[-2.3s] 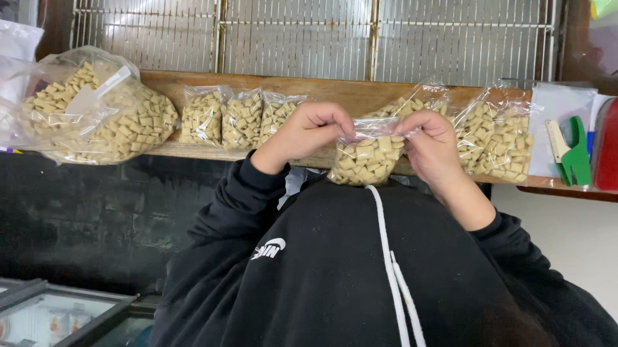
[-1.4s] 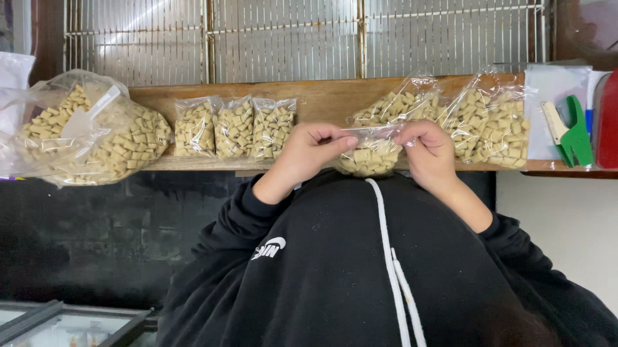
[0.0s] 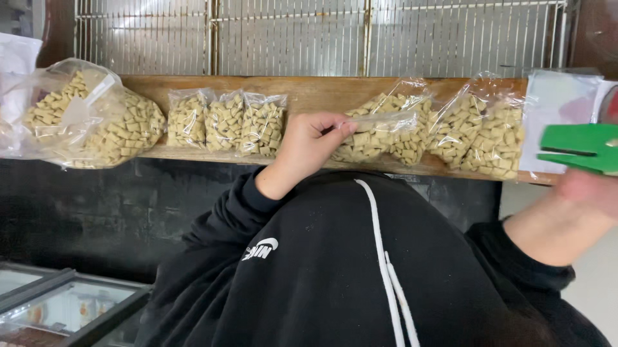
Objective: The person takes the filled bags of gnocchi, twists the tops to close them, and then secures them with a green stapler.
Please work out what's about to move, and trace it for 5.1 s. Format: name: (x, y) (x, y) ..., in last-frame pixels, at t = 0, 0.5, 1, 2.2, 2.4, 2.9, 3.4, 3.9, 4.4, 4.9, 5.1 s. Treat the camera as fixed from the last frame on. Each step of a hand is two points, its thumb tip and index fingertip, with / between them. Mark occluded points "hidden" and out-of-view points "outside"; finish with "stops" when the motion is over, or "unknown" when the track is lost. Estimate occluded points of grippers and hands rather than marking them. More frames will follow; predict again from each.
small clear bag of gnocchi: (370, 139) (342, 146) (336, 154) (300, 131) (305, 128) (295, 119) stops
small clear bag of gnocchi: (377, 104) (377, 104) (377, 104) (377, 104) (377, 104) (376, 120) (375, 122) (363, 129) (352, 140) (350, 140) (343, 135)
green and cream stapler: hidden (370, 121) (321, 142) (575, 173) (602, 119) (576, 147) (578, 128) (565, 143) stops
left hand: (354, 125)/(349, 140) (348, 130)/(349, 138) (345, 139)/(347, 146) (296, 101)/(284, 111) (315, 94)/(300, 72) (410, 84)/(402, 94) (374, 104)/(377, 105) (362, 128)/(350, 124) (344, 148)/(342, 141) (332, 147)/(320, 140) (325, 137)/(318, 129)

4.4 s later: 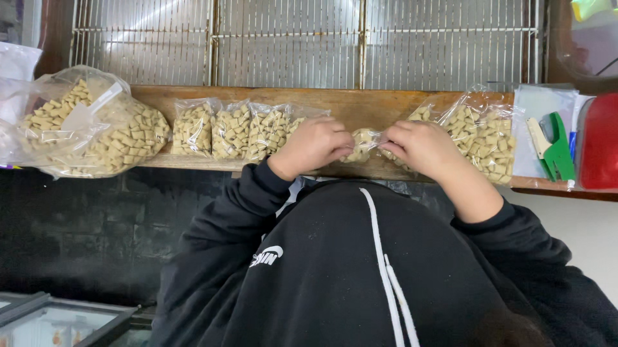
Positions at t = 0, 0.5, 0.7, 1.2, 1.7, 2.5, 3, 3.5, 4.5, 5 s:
small clear bag of gnocchi: (360, 146) (358, 145) (352, 140) (356, 135) (357, 139) (372, 152) (383, 155) (370, 140) (361, 124) (357, 124)
left hand: (351, 154)/(349, 148) (339, 153)/(327, 147) (333, 144)/(326, 136) (351, 154)/(353, 104) (351, 141)/(356, 131) (375, 109)/(379, 104) (367, 121)/(380, 101) (354, 107)/(361, 108) (343, 109)/(351, 98) (343, 108)/(350, 95)
right hand: (381, 147)/(386, 143) (384, 139)/(389, 137) (386, 138)/(388, 135) (381, 141)/(381, 138) (368, 138)/(367, 126) (410, 114)/(405, 100) (425, 106)/(413, 98) (411, 101)/(405, 96) (397, 99)/(395, 97) (378, 115)/(374, 106)

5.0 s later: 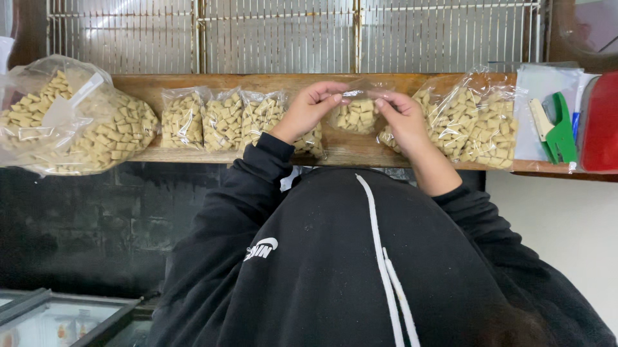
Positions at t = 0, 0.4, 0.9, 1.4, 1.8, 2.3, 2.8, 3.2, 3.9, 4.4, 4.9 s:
small clear bag of gnocchi: (355, 114) (356, 115) (353, 116) (351, 115) (349, 116) (355, 116) (365, 114) (371, 118) (356, 119) (349, 123) (348, 123)
green and cream stapler: (556, 130) (556, 130) (556, 130) (556, 130) (556, 130) (556, 130) (556, 130) (560, 127) (602, 134) (397, 82) (351, 82)
left hand: (340, 97)/(347, 83) (342, 101)/(348, 87) (333, 99)/(339, 97) (335, 98)/(342, 94) (343, 99)/(337, 84) (345, 104)/(343, 98) (339, 103)/(336, 100) (341, 111)/(340, 112) (340, 109)/(340, 111) (345, 108)/(345, 111) (346, 110)/(349, 111)
right hand: (377, 103)/(373, 94) (379, 96)/(377, 88) (385, 95)/(381, 97) (386, 97)/(379, 96) (373, 101)/(384, 78) (376, 99)/(373, 93) (501, 100)/(518, 89) (524, 110)/(568, 96) outside (451, 55)/(440, 30) (368, 70)/(364, 41)

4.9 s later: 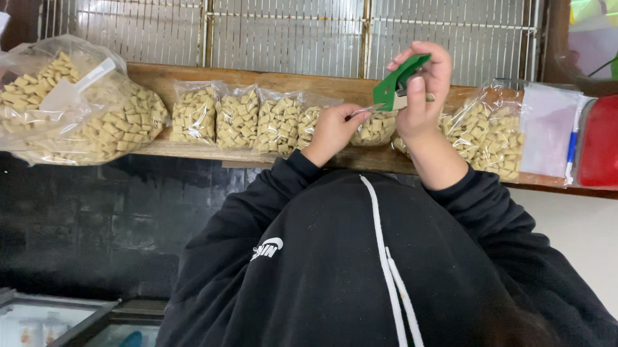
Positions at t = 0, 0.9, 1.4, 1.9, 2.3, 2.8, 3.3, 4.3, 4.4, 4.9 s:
small clear bag of gnocchi: (374, 127) (377, 131) (361, 131) (371, 137) (373, 145) stops
small clear bag of gnocchi: (403, 142) (403, 142) (403, 142) (403, 142) (403, 142) (414, 135) (422, 135) (408, 135) (406, 136) (410, 140)
green and cream stapler: (398, 87) (409, 87) (501, 148) (536, 195) (588, 181) (554, 141) (567, 157) stops
left hand: (368, 115)/(369, 116) (371, 118)/(372, 121) (351, 109)/(335, 117) (382, 115)/(377, 108) (421, 108)/(419, 100) (463, 94)/(445, 106) (455, 96)/(449, 104) (414, 135)/(414, 122) (417, 132)/(418, 125) (418, 138)/(418, 133)
right hand: (416, 77)/(412, 48) (422, 64)/(417, 53) (558, 144)/(553, 116) (599, 199)/(594, 175) (601, 161)/outside (531, 116)/(558, 109) (551, 116)/(566, 105) (428, 142)/(431, 138) (429, 143)/(434, 142) (430, 159)/(437, 147)

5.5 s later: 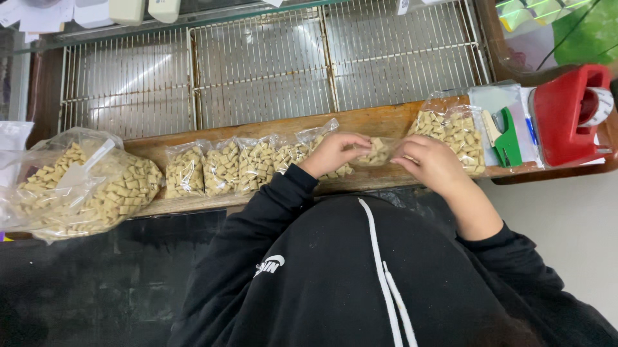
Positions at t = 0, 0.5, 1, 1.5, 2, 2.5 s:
small clear bag of gnocchi: (374, 151) (370, 165) (381, 151) (383, 161) (378, 165) (381, 166)
left hand: (368, 155)/(370, 145) (375, 142)/(375, 134) (374, 133)/(380, 135) (381, 124)/(388, 123) (376, 123)/(383, 125) (375, 123)/(386, 116)
right hand: (393, 162)/(397, 159) (387, 146)/(384, 137) (402, 142)/(395, 140) (410, 130)/(399, 129) (407, 136)/(395, 130) (420, 128)/(411, 118)

